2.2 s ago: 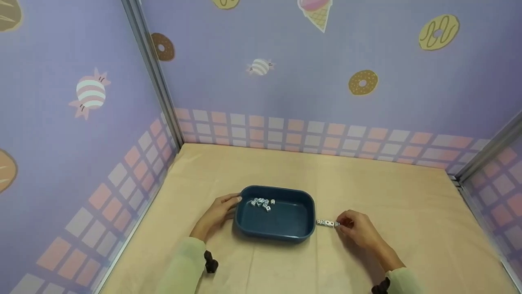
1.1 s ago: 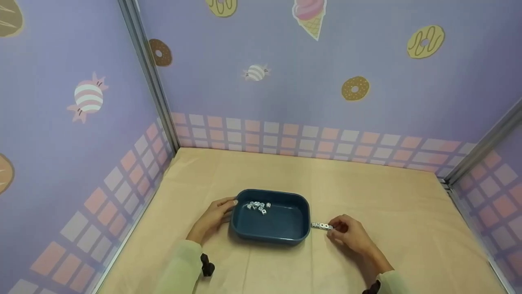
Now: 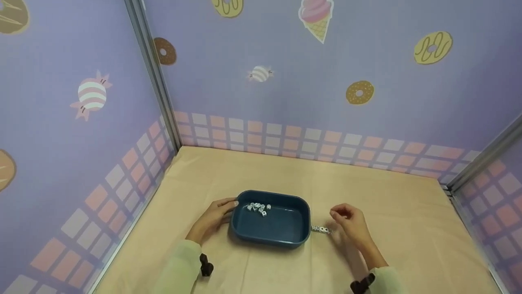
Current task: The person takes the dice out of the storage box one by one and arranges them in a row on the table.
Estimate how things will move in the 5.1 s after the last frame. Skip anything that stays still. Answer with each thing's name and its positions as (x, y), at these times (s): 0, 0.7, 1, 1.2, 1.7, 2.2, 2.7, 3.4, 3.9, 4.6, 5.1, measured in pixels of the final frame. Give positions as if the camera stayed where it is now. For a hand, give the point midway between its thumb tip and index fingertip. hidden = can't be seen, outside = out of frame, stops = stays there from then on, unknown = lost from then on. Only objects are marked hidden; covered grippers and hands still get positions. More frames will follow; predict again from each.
small white die: (268, 207) (268, 207) (268, 207) (268, 207) (268, 207) (268, 209) (270, 214) (272, 216) (305, 212) (337, 231) (334, 232)
right hand: (326, 209) (273, 198) (267, 201) (266, 202) (266, 204) (266, 208) (267, 211) (269, 212) (302, 211) (333, 228) (331, 230)

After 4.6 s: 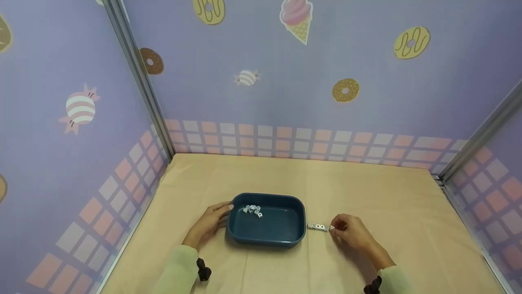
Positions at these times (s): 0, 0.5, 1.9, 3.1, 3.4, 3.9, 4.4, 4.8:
small white die: (260, 215) (260, 215) (260, 215) (260, 215) (260, 216) (260, 216) (262, 216) (282, 211)
right hand: (329, 225) (327, 226) (272, 199) (257, 213) (257, 214) (257, 214) (259, 213) (279, 209)

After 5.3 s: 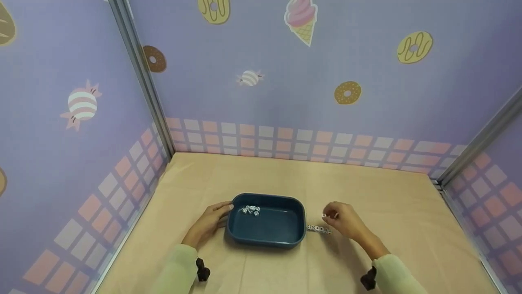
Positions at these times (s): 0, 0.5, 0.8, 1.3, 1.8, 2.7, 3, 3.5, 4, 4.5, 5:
small white die: (325, 216) (336, 228) (335, 230) stops
right hand: (320, 213) (332, 227) (331, 228) (330, 230) (329, 230) (294, 208) (274, 203) (258, 200) (253, 207) (252, 211) (254, 212)

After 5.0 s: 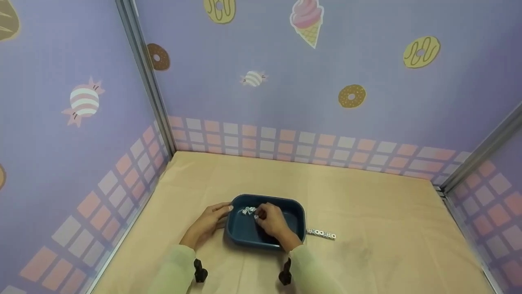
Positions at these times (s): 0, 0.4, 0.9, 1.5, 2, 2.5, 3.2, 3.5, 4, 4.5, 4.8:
small white die: (256, 216) (256, 217) (256, 213) (305, 206) (337, 224) (340, 237) stops
right hand: (254, 214) (253, 214) (252, 210) (301, 203) (333, 222) (336, 234) (335, 235) (334, 235) (334, 224) (303, 201) (275, 199)

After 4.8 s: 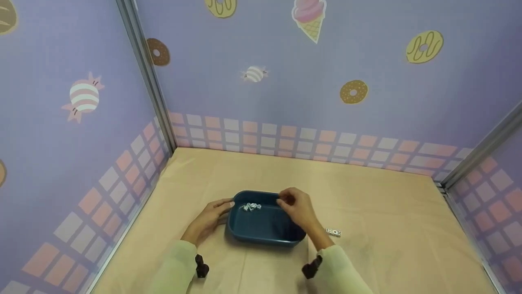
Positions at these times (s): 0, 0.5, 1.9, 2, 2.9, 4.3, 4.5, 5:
small white die: (259, 206) (258, 204) (254, 209) (254, 208) (312, 211) (343, 234) (343, 234) hidden
right hand: (276, 195) (255, 196) (251, 206) (251, 206) (308, 209) (339, 232) (339, 232) (332, 222)

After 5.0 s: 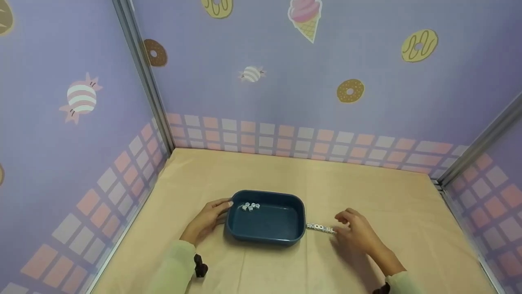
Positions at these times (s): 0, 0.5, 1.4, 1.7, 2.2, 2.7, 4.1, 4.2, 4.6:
small white die: (258, 206) (258, 206) (258, 206) (257, 206) (257, 208) (258, 209) (347, 227) (349, 229) (346, 234)
right hand: (331, 220) (288, 201) (254, 199) (254, 202) (254, 206) (255, 206) (343, 224) (344, 226) (343, 231)

